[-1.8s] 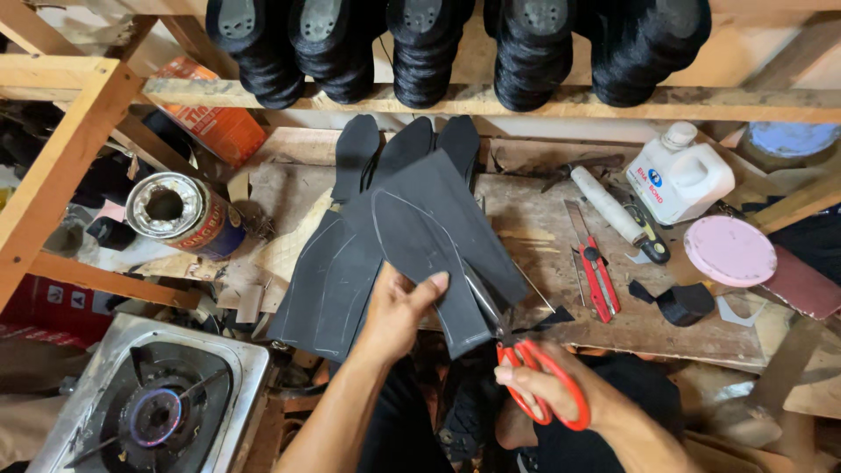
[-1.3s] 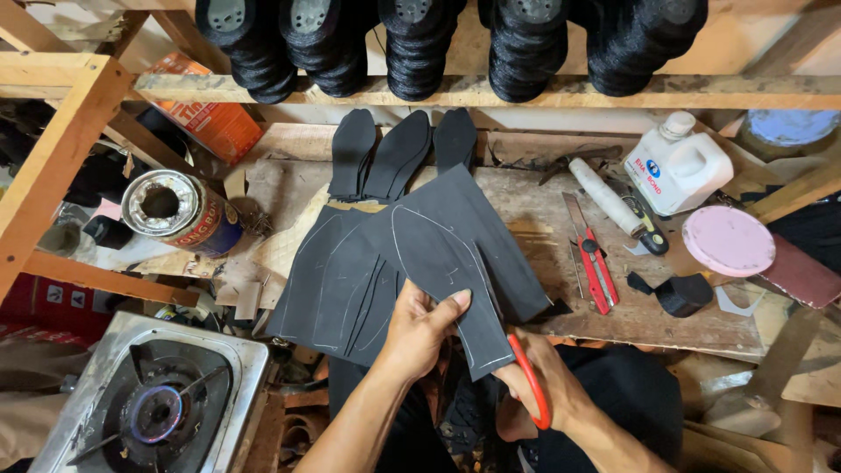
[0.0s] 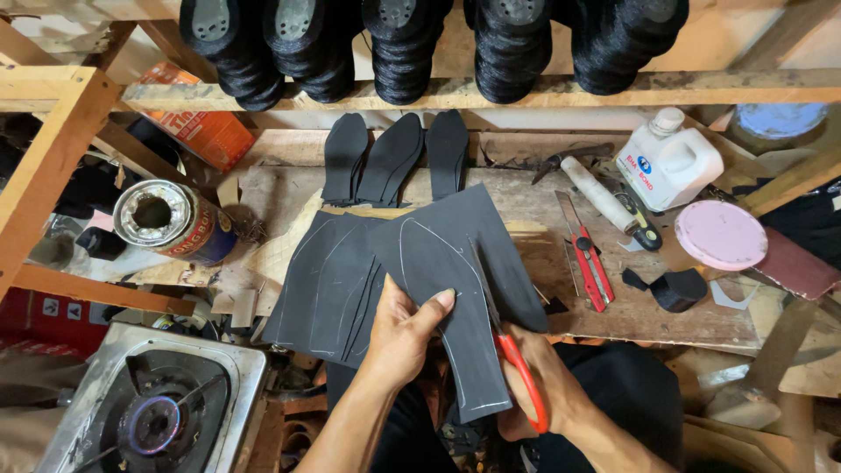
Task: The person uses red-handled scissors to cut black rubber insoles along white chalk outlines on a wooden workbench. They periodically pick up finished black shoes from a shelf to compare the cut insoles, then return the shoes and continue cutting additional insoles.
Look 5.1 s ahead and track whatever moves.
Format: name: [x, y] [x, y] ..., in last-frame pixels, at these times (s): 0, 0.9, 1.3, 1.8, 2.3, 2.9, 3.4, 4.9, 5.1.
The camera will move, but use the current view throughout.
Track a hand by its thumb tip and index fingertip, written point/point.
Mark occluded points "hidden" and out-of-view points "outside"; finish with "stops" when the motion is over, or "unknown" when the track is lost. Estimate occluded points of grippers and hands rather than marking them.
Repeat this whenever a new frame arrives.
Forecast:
red-handled scissors: [513, 355] [516, 352] [522, 354] [519, 351] [525, 355] [525, 334] [530, 328] [583, 352] [580, 329]
black rubber insole with chalk outline: [449, 305] [452, 320] [457, 323] [464, 341] [463, 343] [473, 339] [476, 344] [439, 360] [441, 310]
left hand: [448, 294]/[433, 254] [450, 313]/[439, 266] [440, 294]/[428, 249] [452, 302]/[441, 257] [455, 303]/[446, 256] [467, 303]/[461, 250] [475, 310]/[475, 260] [453, 328]/[488, 298] [472, 308]/[490, 274]
right hand: [493, 354]/[487, 352] [503, 373]/[515, 376] [508, 379]/[523, 389] [505, 375]/[515, 375] [513, 377]/[529, 381] [515, 360]/[513, 355] [519, 352]/[507, 341] [566, 374]/[574, 364] [554, 347]/[561, 355]

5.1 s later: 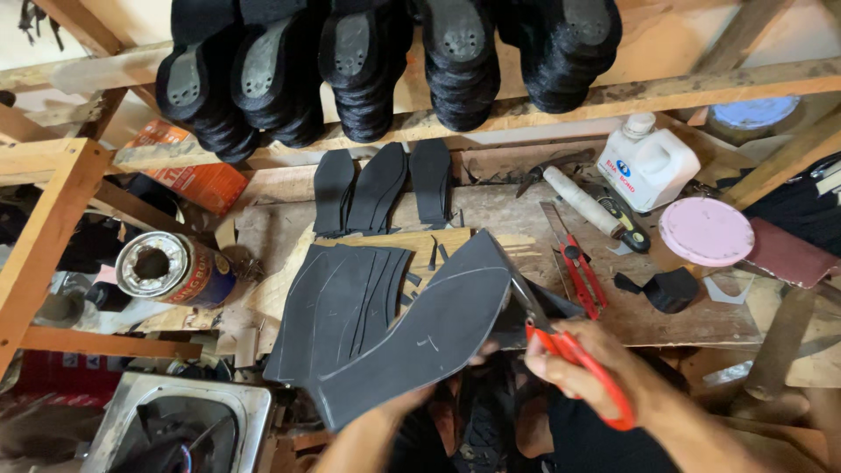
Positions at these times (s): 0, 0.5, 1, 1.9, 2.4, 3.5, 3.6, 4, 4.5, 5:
red-handled scissors: [562, 344] [525, 341] [534, 351] [548, 354] [562, 356] [554, 330] [554, 329] [562, 323] [571, 307] [578, 298]
black rubber insole with chalk outline: [420, 339] [405, 315] [397, 309] [402, 289] [407, 276] [426, 252] [428, 250] [431, 242] [452, 225] [462, 219]
left hand: [449, 335]/[467, 297] [460, 298]/[446, 273] [457, 303]/[452, 281] [461, 302]/[455, 277] [468, 296]/[465, 276] [483, 283]/[487, 265] [484, 282]/[487, 263] [483, 280]/[486, 255] [500, 270]/[505, 247] [508, 262]/[512, 241]
right hand: [537, 365]/[548, 372] [499, 355]/[500, 358] [514, 370]/[519, 374] [537, 383]/[545, 381] [550, 382]/[559, 374] [539, 350]/[545, 344] [538, 348]/[548, 343] [550, 343]/[566, 341] [552, 322]/[566, 324] [563, 315]/[576, 318]

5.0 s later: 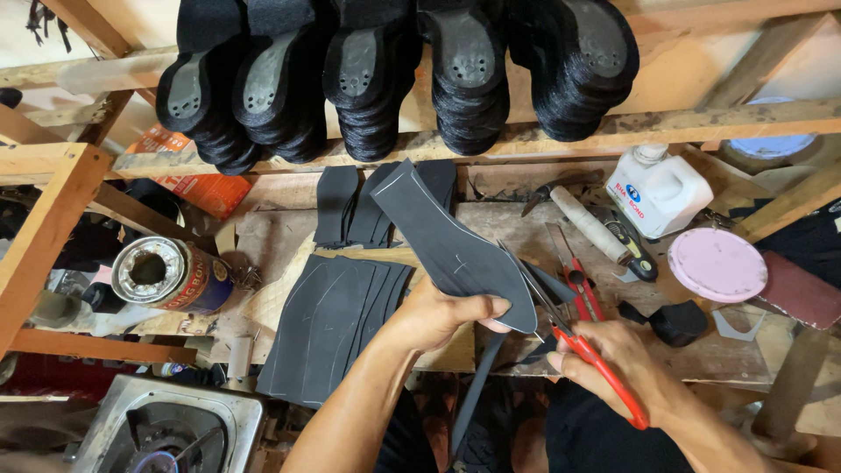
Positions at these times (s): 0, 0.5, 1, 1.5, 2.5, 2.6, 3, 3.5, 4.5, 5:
red-handled scissors: [574, 342] [578, 332] [558, 319] [541, 398] [541, 445] [543, 442] [547, 448] [553, 461] outside outside
black rubber insole with chalk outline: [455, 255] [450, 246] [478, 286] [464, 354] [464, 392] [465, 392] [466, 397] [476, 409] [470, 420] [475, 432]
left hand: [501, 305]/[507, 281] [489, 300]/[499, 270] [508, 338]/[518, 310] [453, 349]/[446, 295] [455, 388]/[448, 332] [457, 388]/[450, 334] [449, 375]/[446, 326] [460, 385]/[455, 337] [446, 367]/[441, 333] [448, 377]/[443, 339]
right hand: [558, 360]/[572, 362] [562, 349]/[589, 353] [537, 336]/[550, 351] [528, 422]/[541, 420] [525, 466]/[541, 459] [529, 465]/[547, 458] [522, 466]/[530, 450] outside/[506, 458] outside/[488, 458] outside

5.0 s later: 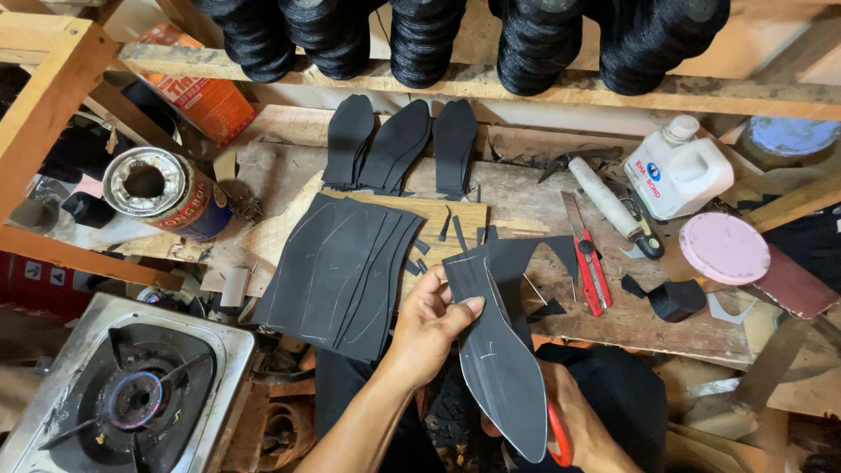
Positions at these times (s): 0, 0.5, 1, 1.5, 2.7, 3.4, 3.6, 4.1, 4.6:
red-handled scissors: [555, 420] [554, 449] [543, 401] [532, 360] [530, 369] [525, 290] [524, 281] [528, 311] [528, 311]
black rubber insole with chalk outline: [498, 355] [501, 355] [508, 374] [438, 362] [439, 355] [452, 290] [466, 283] [480, 296] [478, 306]
left hand: [477, 304]/[476, 269] [478, 304]/[476, 274] [492, 322]/[492, 292] [463, 308]/[473, 301] [479, 315]/[488, 315] [476, 239]/[487, 233] [489, 240]/[497, 235] [510, 260]/[519, 251] [514, 277]/[514, 254]
right hand: [498, 402]/[499, 398] [499, 398]/[498, 405] [500, 385]/[495, 377] [525, 386]/[528, 392] [525, 381]/[536, 380] [518, 295]/[545, 304] [515, 287]/[545, 292] [544, 259]/[536, 236] [533, 266]/[526, 253]

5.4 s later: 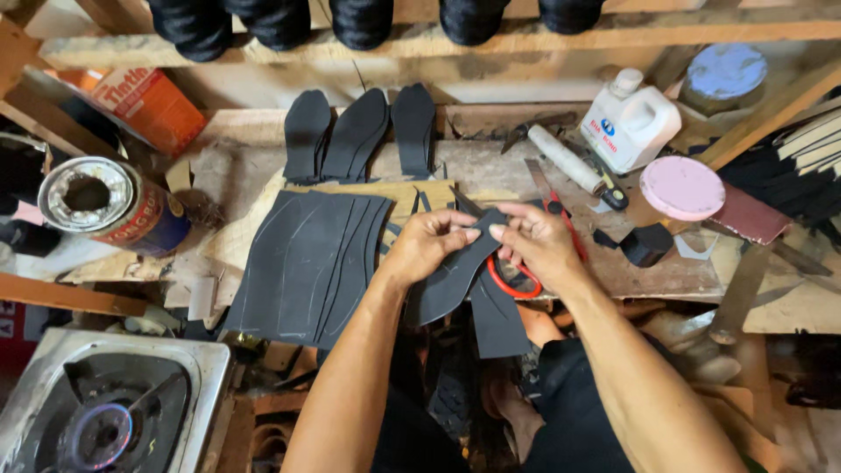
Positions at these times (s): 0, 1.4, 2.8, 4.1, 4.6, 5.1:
black rubber insole with chalk outline: [449, 276] [483, 241] [521, 189] [534, 188] stops
left hand: [484, 229]/[487, 220] outside [476, 248]/[471, 218] unknown
right hand: [488, 222]/[487, 198] [535, 223]/[537, 208] [552, 242]/[537, 199] [564, 233]/[550, 192] [563, 236]/[554, 193] [566, 242]/[558, 187]

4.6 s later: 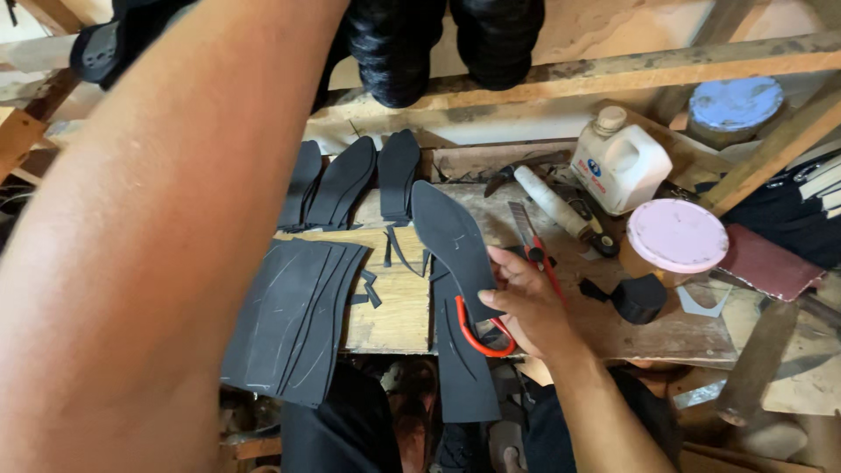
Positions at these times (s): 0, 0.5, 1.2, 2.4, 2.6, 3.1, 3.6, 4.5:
black rubber insole with chalk outline: [455, 244] [455, 247] [387, 311] [365, 328] [367, 329] [350, 342] [362, 346] [358, 361]
black shoe: hidden hidden [323, 301] [356, 339] [359, 339] [344, 359] [372, 380] [368, 387]
right hand: [484, 297]/[479, 247] [487, 304]/[484, 240] [400, 364]/[422, 292] [378, 379]/[402, 310] [376, 381]/[399, 313] [381, 384]/[398, 320] [393, 375]/[387, 348] [385, 402]/[390, 376]

